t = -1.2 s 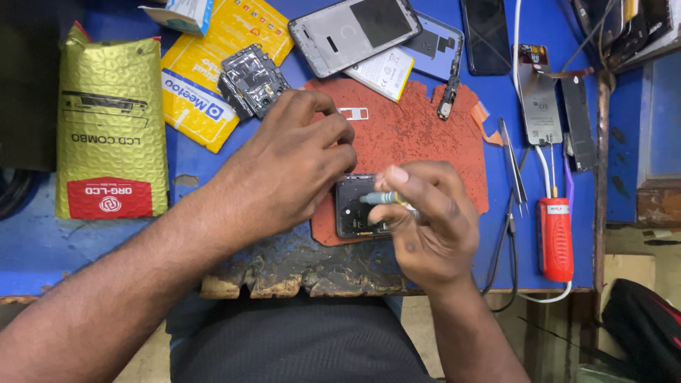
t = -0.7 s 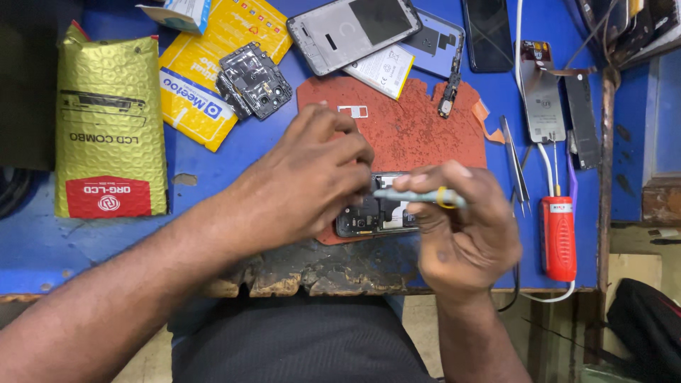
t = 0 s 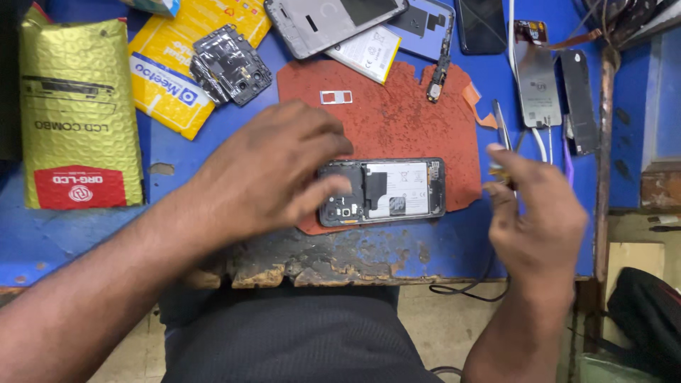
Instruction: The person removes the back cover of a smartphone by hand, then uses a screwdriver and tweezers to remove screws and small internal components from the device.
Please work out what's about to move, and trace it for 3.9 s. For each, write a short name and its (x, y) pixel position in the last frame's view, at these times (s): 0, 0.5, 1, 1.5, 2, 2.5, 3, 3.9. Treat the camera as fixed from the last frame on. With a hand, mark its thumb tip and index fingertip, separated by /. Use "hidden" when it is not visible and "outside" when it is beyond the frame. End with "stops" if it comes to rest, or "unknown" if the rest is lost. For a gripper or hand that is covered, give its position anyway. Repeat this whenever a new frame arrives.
dark smartphone without back cover: (382, 191) (381, 199) (341, 166) (328, 148) (329, 152) (327, 155) (322, 160) (320, 182)
small screwdriver with yellow collar: (498, 174) (493, 211) stops
left hand: (340, 188)/(341, 151) (345, 237)/(363, 174) (332, 146)/(299, 91) (324, 105)/(287, 89) (321, 112)/(285, 95) (334, 125)/(290, 103) (340, 138)/(295, 112) (354, 204)/(323, 166)
right hand: (494, 180)/(500, 153) (417, 230)/(438, 185) (379, 204)/(398, 184) (394, 212)/(419, 159) (389, 211)/(411, 175) (382, 212)/(406, 175) (368, 197)/(385, 159) (342, 182)/(364, 147)

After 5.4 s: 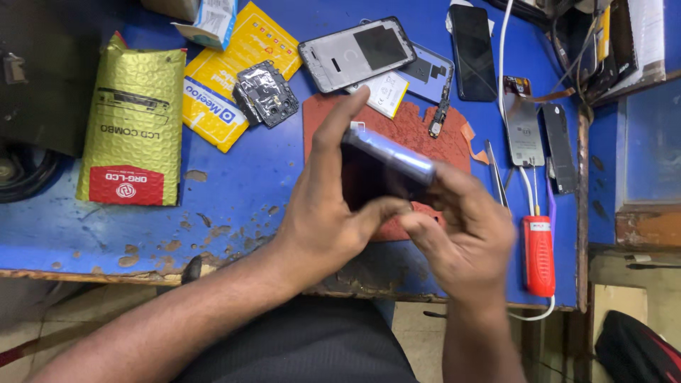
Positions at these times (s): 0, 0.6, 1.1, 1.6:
dark smartphone without back cover: (385, 170) (400, 205) (395, 186) (378, 163)
left hand: (403, 205)/(354, 94) (374, 178)/(372, 152) (355, 182)/(365, 141) (332, 171)/(344, 131)
right hand: (407, 217)/(432, 166) (411, 174)/(377, 160) (414, 172)/(399, 138) (417, 175)/(396, 136)

